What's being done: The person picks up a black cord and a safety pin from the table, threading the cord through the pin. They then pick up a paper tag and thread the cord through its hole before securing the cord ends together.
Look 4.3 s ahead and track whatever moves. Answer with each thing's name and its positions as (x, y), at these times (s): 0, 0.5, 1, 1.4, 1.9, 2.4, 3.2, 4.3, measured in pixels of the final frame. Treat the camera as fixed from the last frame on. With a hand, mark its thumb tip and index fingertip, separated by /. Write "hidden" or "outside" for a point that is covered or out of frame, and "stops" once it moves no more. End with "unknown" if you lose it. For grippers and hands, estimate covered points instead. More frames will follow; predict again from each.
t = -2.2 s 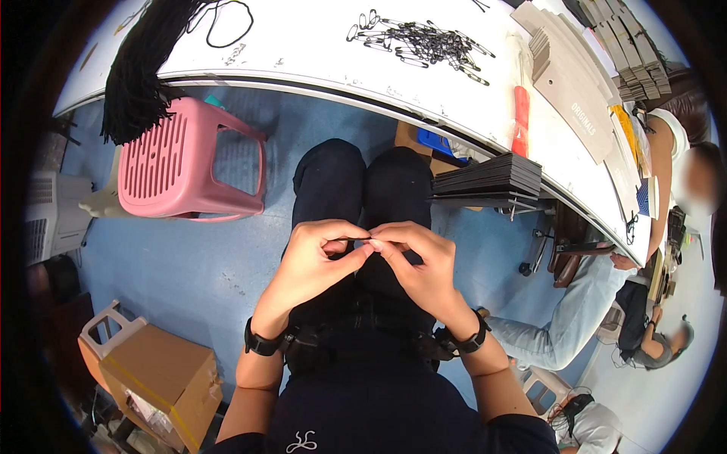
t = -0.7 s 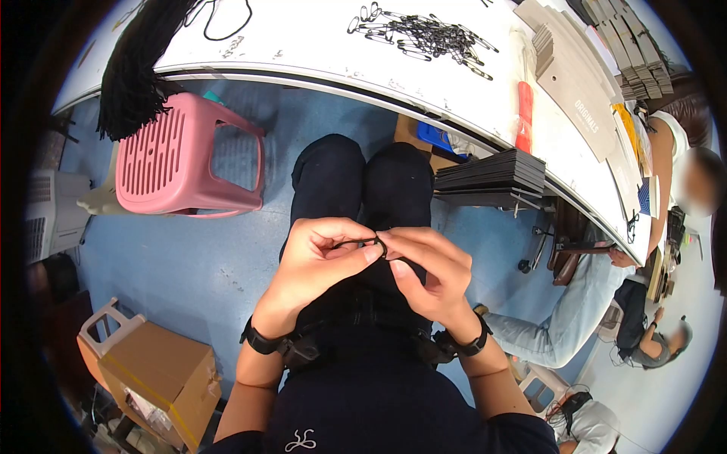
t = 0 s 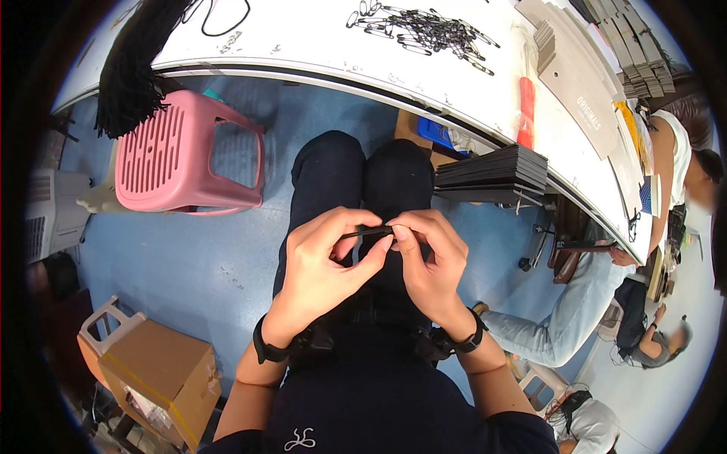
black cord: (363, 232) (388, 229) (354, 219) (354, 222) (385, 221) (380, 217) stops
black safety pin: (387, 229) (390, 222) (394, 215) (392, 220) (389, 222) (384, 221) stops
left hand: (379, 238)/(376, 224) (381, 233)/(381, 222) (382, 219)/(382, 209) (379, 221)/(382, 212) (369, 222)/(382, 214) (362, 212)/(373, 204) unknown

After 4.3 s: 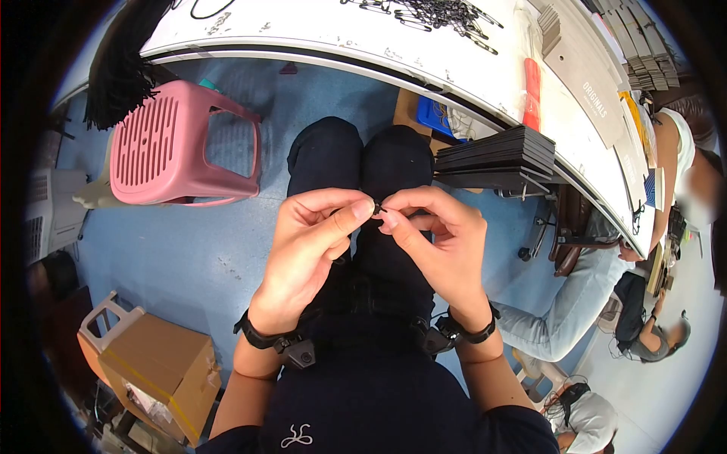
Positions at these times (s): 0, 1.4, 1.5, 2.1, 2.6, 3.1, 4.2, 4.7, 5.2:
black cord: (376, 208) (381, 213) (382, 212) (357, 210) (369, 221) (358, 225) (346, 213) (350, 216) (270, 160)
black safety pin: (381, 212) hidden hidden hidden (381, 231) (369, 237) (375, 252) hidden hidden
left hand: (359, 206)/(371, 199) (364, 212)/(372, 202) (363, 214)/(375, 203) (373, 215)/(382, 197) (338, 196)/(354, 163) (337, 195)/(337, 158) (325, 180)/(308, 141) (309, 195)/(310, 165) (264, 193)/(253, 168)
right hand: (387, 219)/(387, 203) (389, 223)/(396, 207) (388, 220)/(396, 207) (393, 210)/(404, 205) (382, 229)/(385, 221) (374, 238)/(376, 235) (377, 253)/(379, 251) (409, 256)/(412, 256) (621, 165)/(641, 155)

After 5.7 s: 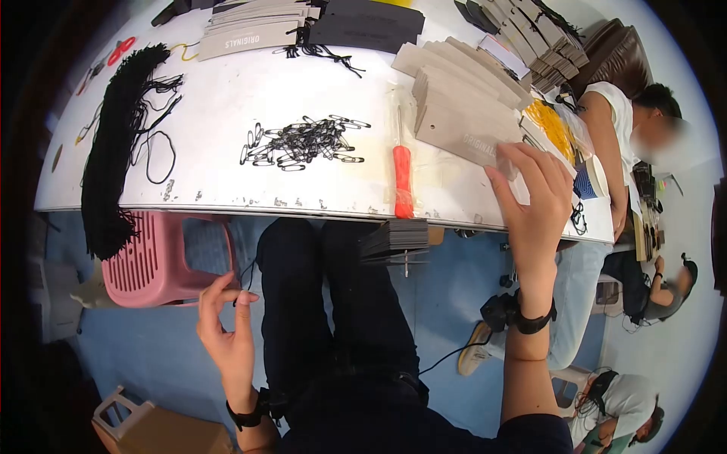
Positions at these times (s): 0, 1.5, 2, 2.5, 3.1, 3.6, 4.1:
black cord: (247, 278) (254, 297) hidden hidden hidden (410, 262) (403, 263)
beige paper tag: (483, 134) (560, 175) (402, 288) (405, 273) (398, 267) (404, 258) (404, 259)
left hand: (242, 294)/(231, 277) (264, 292)/(249, 272) (319, 328)/(316, 307) (401, 350)/(401, 341) (408, 318)/(421, 302) (384, 272)/(398, 264) (373, 269)/(386, 259)
right hand: (495, 172)/(509, 149) (563, 205)/(564, 202) (418, 298)/(424, 289) (418, 284)/(420, 279) (411, 332)/(395, 333) (405, 268)/(396, 292) (399, 271)/(392, 294)

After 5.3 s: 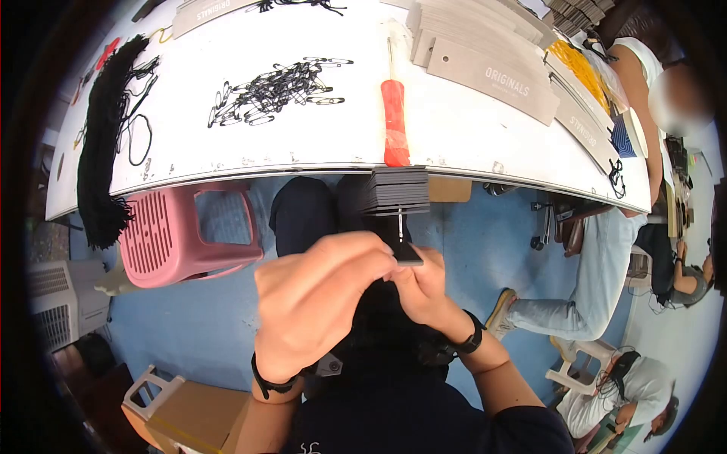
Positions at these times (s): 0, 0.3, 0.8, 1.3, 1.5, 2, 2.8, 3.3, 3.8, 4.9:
black cord: (401, 242) (404, 258) (376, 278) (364, 310) (352, 302) (360, 297) (374, 282) (413, 284) (423, 323) (616, 184)
black safety pin: hidden hidden hidden (348, 311) (344, 303) (343, 303) (394, 268) (469, 258) hidden hidden
beige paper tag: (409, 262) (391, 282) (362, 314) (380, 320) (370, 313) (363, 306) (352, 295) (365, 301) (396, 320) (590, 144)
left hand: (369, 272)/(378, 257) (376, 303)/(406, 280) (367, 319)/(368, 304) (360, 316)/(365, 309) (358, 309)/(358, 304) (353, 303)/(347, 293) (365, 306)/(341, 281) (361, 313)/(344, 290) (394, 339)/(388, 282) (163, 243)/(150, 224)
right hand: (392, 255)/(382, 262) (374, 304)/(387, 297) (385, 261)/(391, 242) (417, 301)/(400, 317) (427, 303)/(400, 324) (356, 303)/(345, 295) (410, 249)/(405, 255) (492, 240)/(475, 247) (401, 330)/(409, 313) (609, 196)/(612, 191)

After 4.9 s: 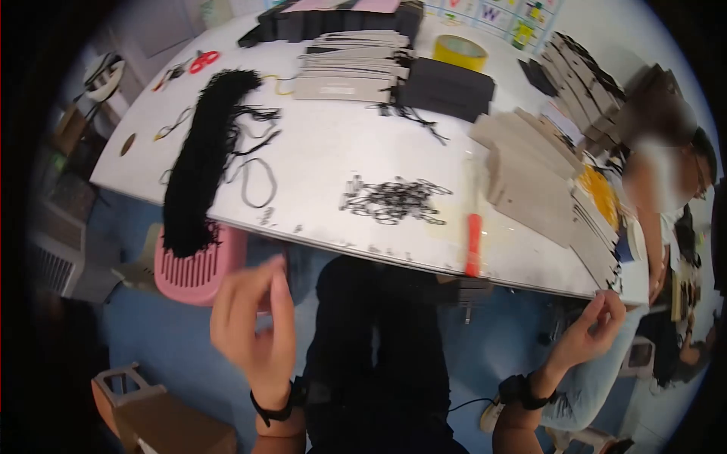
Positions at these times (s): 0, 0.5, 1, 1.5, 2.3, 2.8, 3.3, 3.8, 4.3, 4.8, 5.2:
black cord: (257, 182) (250, 195) (245, 199) (346, 324) (350, 336) (370, 340) (368, 332) (350, 333) (369, 349) (372, 344) (374, 343)
left hand: (280, 284)/(276, 266) (260, 241)/(265, 222) (248, 229)/(244, 227) (348, 335)/(349, 334) (341, 316)/(366, 325) (356, 326)/(367, 340) (362, 314)/(385, 331) (347, 334)/(339, 363) (364, 347)/(378, 367) (363, 340)/(373, 363) (366, 339)/(372, 363)
right hand: (601, 297)/(604, 292) (569, 295)/(567, 291) (514, 318)/(516, 316) (364, 317)/(331, 287) (355, 344)/(344, 336) (367, 362)/(362, 350) (369, 365)/(376, 364) (384, 362)/(378, 347) (383, 344)/(373, 343) (382, 349)/(375, 331) (385, 337)/(377, 332)

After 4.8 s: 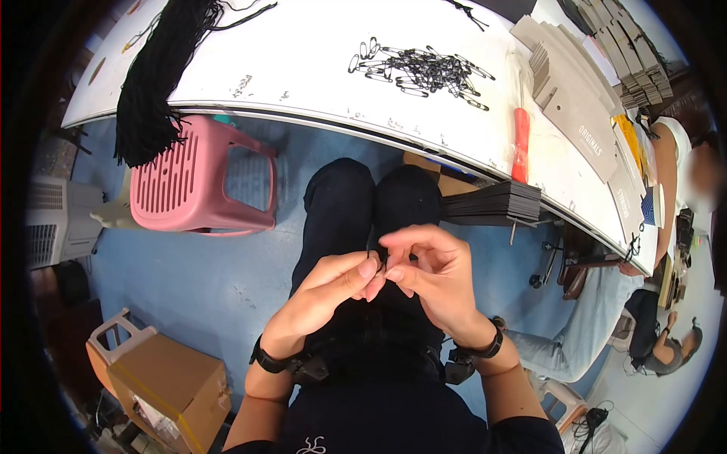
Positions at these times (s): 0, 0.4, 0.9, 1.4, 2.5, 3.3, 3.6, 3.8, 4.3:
black cord: (379, 267) (380, 266) (371, 274) (375, 277) (383, 266) (379, 263) (375, 267) (377, 275) (333, 251)
left hand: (367, 260)/(376, 291) (371, 259)/(376, 292) (360, 250)/(352, 291) (367, 268)/(359, 303) (378, 261)/(393, 258) (361, 266)/(364, 266) (364, 271)/(367, 271) (364, 277)/(367, 272) (323, 251)/(321, 247)
right hand: (392, 274)/(384, 249) (395, 258)/(384, 250) (387, 270)/(381, 263) (385, 277)/(382, 262) (393, 267)/(401, 258) (387, 272)/(385, 246) (386, 272)/(386, 259) (388, 279)/(395, 275) (508, 114)/(518, 103)

